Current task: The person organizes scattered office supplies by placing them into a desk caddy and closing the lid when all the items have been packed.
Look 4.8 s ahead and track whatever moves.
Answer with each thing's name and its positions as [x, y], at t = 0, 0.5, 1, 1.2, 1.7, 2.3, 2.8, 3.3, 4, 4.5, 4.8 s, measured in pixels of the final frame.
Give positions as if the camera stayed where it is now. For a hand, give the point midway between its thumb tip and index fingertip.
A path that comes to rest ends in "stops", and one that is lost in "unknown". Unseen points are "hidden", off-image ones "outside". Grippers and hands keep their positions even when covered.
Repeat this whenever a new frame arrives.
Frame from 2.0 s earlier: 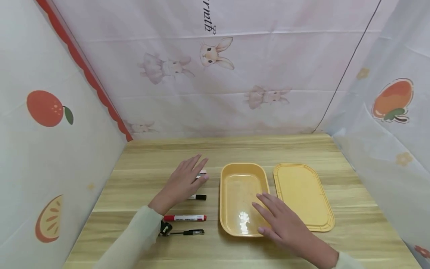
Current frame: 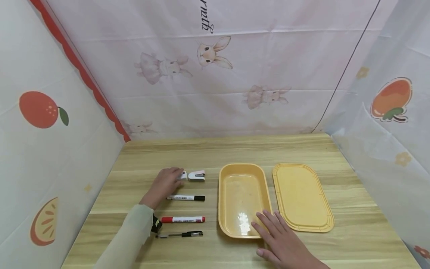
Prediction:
small white staple box: [182, 176] [179, 176] [178, 176] [177, 174] [192, 169] [221, 169] [233, 173] [234, 174] [234, 179] stops
left hand: [181, 176] [174, 176] [172, 178] [171, 176] [185, 171] [212, 171] [225, 174] [227, 174] [223, 180] [224, 179] [227, 176]

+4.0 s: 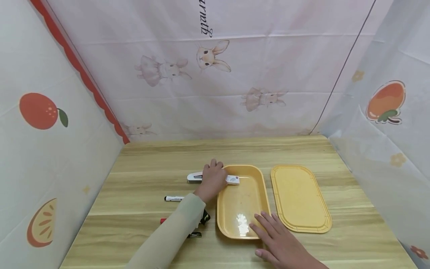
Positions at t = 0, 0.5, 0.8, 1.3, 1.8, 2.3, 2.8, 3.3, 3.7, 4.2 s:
left hand: [222, 181] [223, 180] [226, 177] [213, 166] [188, 174] [188, 177] [190, 178] [190, 179] [190, 178] [195, 174]

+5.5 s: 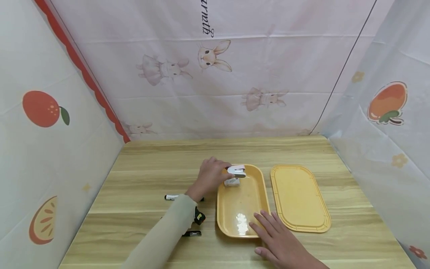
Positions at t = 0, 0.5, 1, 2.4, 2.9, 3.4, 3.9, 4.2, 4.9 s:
white mini stapler: [236, 172] [245, 177] [249, 179] stops
left hand: [230, 172] [239, 178] [242, 180] [245, 182] [242, 177] [227, 172] [203, 175] [189, 177] [171, 186]

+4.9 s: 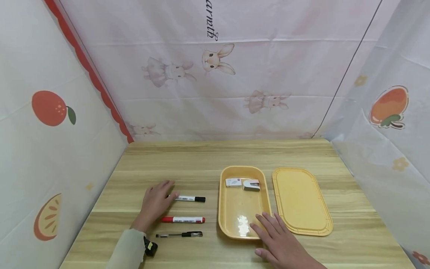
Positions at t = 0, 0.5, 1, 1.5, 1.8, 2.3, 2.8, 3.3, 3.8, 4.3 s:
black-capped white marker: [186, 199] [186, 199] [184, 199] [185, 198] [186, 198] [187, 189] [197, 181] [214, 177] [229, 177] [240, 181]
left hand: [174, 187] [172, 192] [168, 197] [169, 198] [168, 199] [170, 193] [179, 184] [196, 179] [211, 177] [223, 180]

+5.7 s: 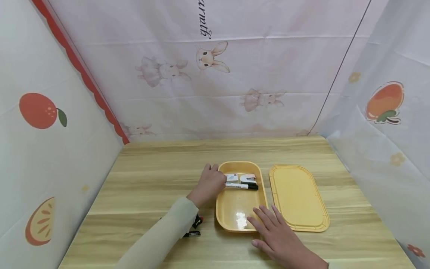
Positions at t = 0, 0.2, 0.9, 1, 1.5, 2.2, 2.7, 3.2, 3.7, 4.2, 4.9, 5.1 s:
red-capped white marker: [179, 220] [179, 220] [179, 220] [179, 220] [179, 220] [179, 220] [179, 220] [179, 220] [179, 220] [176, 214] [177, 201] [184, 195]
left hand: [221, 186] [219, 186] [226, 181] [227, 180] [225, 177] [208, 184] [192, 193] [177, 203] [168, 215] [166, 220] [166, 208] [173, 201]

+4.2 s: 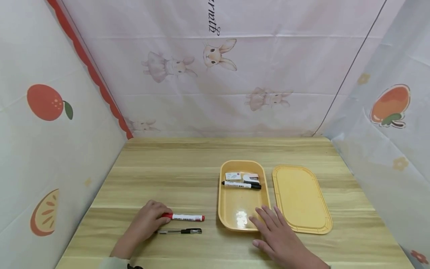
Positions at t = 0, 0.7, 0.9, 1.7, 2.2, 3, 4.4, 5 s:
red-capped white marker: [183, 217] [184, 202] [192, 196] [231, 184] [243, 185] [243, 190] stops
left hand: [169, 217] [169, 204] [176, 198] [217, 184] [227, 185] [230, 188] [229, 194] [221, 191]

